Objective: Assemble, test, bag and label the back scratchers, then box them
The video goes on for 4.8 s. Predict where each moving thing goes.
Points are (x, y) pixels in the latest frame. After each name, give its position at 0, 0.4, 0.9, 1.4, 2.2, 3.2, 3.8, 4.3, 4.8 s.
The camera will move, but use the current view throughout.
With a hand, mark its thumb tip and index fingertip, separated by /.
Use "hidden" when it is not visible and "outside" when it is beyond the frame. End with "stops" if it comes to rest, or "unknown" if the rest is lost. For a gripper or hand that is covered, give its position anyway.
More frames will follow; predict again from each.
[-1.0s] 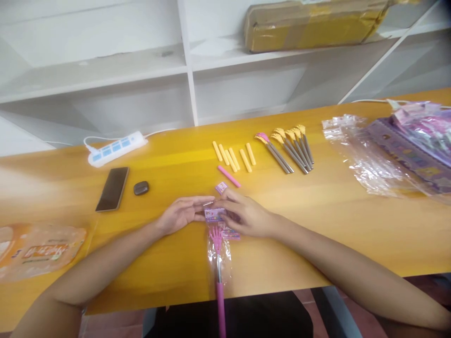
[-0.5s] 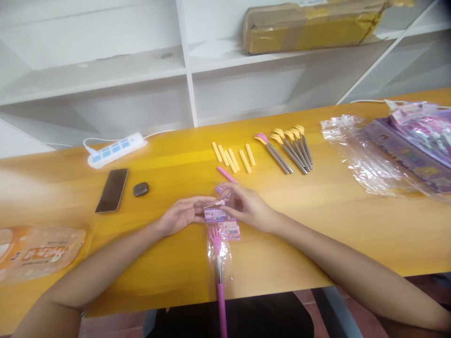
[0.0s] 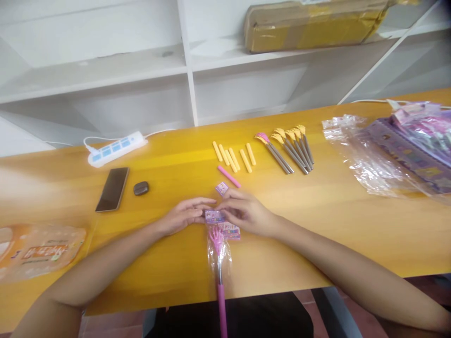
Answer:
purple label card: (215, 217) (211, 218) (210, 218) (210, 217) (204, 217) hidden hidden hidden hidden
telescopic metal rod with pink claw: (275, 153) (275, 153) (275, 153) (275, 153) (275, 153) (275, 153) (275, 153) (275, 153) (279, 139)
left hand: (204, 212)/(216, 202) (209, 215)/(216, 210) (211, 219)/(216, 210) (212, 220)/(215, 211) (206, 223)/(202, 214) (197, 209)/(209, 210) (200, 213)/(209, 213) (201, 216)/(209, 217) (201, 218)/(209, 219)
right hand: (224, 211)/(216, 212) (222, 221)/(214, 219) (221, 230)/(212, 221) (222, 230)/(220, 226) (215, 310)/(221, 295) unknown

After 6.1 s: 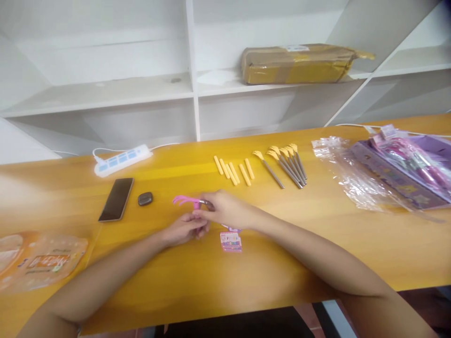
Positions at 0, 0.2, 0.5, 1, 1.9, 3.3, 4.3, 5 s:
telescopic metal rod with pink claw: (204, 203) (220, 171) (236, 179) (252, 198) (253, 202) (242, 206) (235, 213) (238, 211)
pink handle sleeve: (197, 214) (199, 212) (202, 216) (208, 220) (209, 226) stops
left hand: (207, 220)/(204, 230) (204, 212)/(209, 224) (206, 213)/(210, 221) (211, 221)/(220, 215) (212, 226)/(223, 216) (214, 225)/(223, 219) (214, 228)/(224, 224) (217, 226)/(211, 238)
right hand: (194, 214)/(204, 214) (211, 171)/(214, 185) (240, 164)/(233, 181) (256, 185)/(246, 197) (253, 192)/(243, 206) (252, 190)/(242, 204) (244, 201)/(234, 216) (240, 199)/(227, 215)

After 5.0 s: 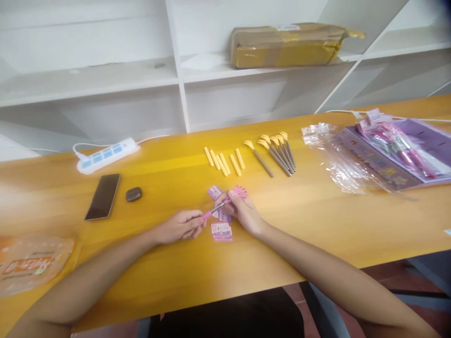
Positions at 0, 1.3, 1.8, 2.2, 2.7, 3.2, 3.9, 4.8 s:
telescopic metal rod with pink claw: (225, 202) (217, 107) (229, 87) (297, 70) (268, 90) (253, 96) (203, 127) (210, 131)
pink handle sleeve: (199, 220) (148, 122) (98, 107) outside (56, 116) (51, 123) (135, 139) (148, 136)
left hand: (206, 218)/(201, 230) (178, 81)/(192, 115) (129, 84)/(122, 115) (18, 66)/(37, 113) outside/(32, 114) outside/(17, 121) (113, 118)/(130, 153) (121, 106)/(136, 148)
right hand: (228, 190)/(216, 206) (234, 70)/(215, 104) (306, 34)/(278, 84) outside (377, 78)/(381, 73) (358, 78)/(354, 80) (220, 112)/(201, 129) (231, 100)/(189, 138)

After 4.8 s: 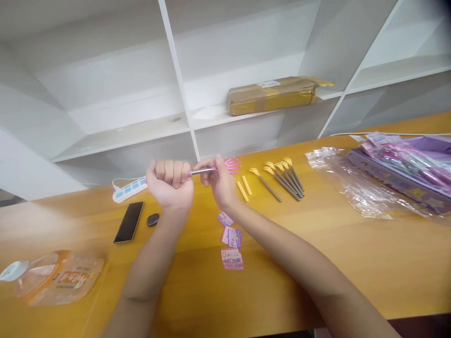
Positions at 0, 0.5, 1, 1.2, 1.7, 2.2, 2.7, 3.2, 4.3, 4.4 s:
telescopic metal rod with pink claw: (211, 169) (211, 164) (232, 146) (231, 146) (231, 145) (228, 145) (229, 156) (208, 169) (205, 163) (204, 163)
pink handle sleeve: (169, 175) (169, 171) (102, 173) (102, 172) (99, 172) (98, 172) (166, 172) (167, 173) (165, 168) (163, 168)
left hand: (155, 158)/(161, 183) (155, 157)/(160, 179) (84, 163)/(93, 180) (86, 162)/(95, 179) (81, 159)/(90, 178) (75, 161)/(90, 179) (153, 158)/(159, 176) (151, 151)/(162, 179) (147, 149)/(159, 175) (146, 149)/(158, 175)
right hand: (222, 150)/(197, 174) (215, 147)/(200, 166) (326, 114)/(321, 122) (330, 112)/(324, 120) (345, 100)/(325, 119) (338, 104)/(324, 115) (265, 126)/(244, 139) (219, 150)/(204, 171) (210, 148)/(207, 167) (208, 149)/(206, 169)

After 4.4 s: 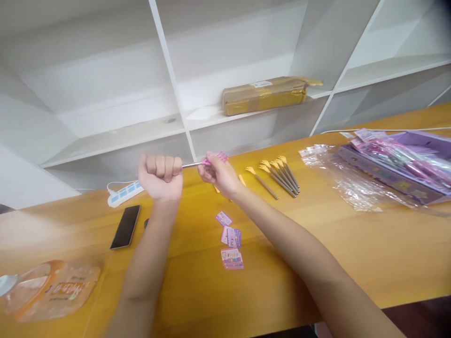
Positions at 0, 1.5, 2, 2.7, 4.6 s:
telescopic metal rod with pink claw: (201, 163) (226, 140) (227, 140) (213, 149) (217, 181)
pink handle sleeve: (159, 170) (81, 175) (83, 174) (179, 156) (214, 205)
left hand: (141, 151)/(154, 177) (62, 164)/(77, 180) (65, 163)/(80, 179) (168, 146)/(177, 164) (220, 200)/(218, 205)
right hand: (205, 149)/(203, 169) (339, 89)/(332, 116) (335, 91)/(335, 117) (223, 127)/(220, 149) (337, 179)/(340, 183)

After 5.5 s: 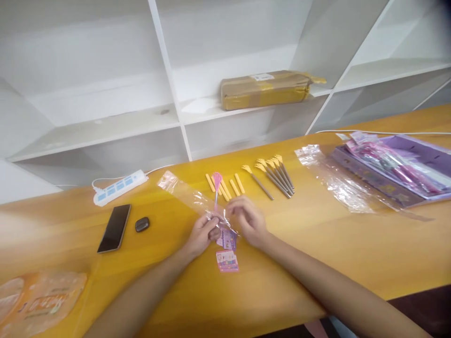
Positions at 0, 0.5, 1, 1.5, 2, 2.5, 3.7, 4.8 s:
telescopic metal rod with pink claw: (217, 190) (243, 186) (220, 206) (221, 206) (218, 209) (200, 202) (203, 189) (205, 185)
pink handle sleeve: (215, 221) (227, 208) (245, 209) (246, 211) (243, 217) (226, 208) (215, 217) (215, 212)
clear plastic sleeve bag: (194, 198) (200, 197) (179, 193) (184, 195) (183, 193) (178, 196) (205, 193) (206, 192)
left hand: (219, 220)/(220, 224) (223, 222)/(223, 229) (199, 199)/(198, 205) (203, 202)/(202, 205) (213, 210)/(212, 210) (206, 204)/(206, 206) (220, 219)/(220, 225) (217, 213)/(220, 215)
right hand: (233, 207)/(224, 208) (239, 192)/(236, 197) (231, 207)/(228, 208) (229, 208)/(226, 208) (224, 212)/(225, 200) (226, 209)/(229, 219) (220, 234)/(226, 228) (222, 221)/(222, 222)

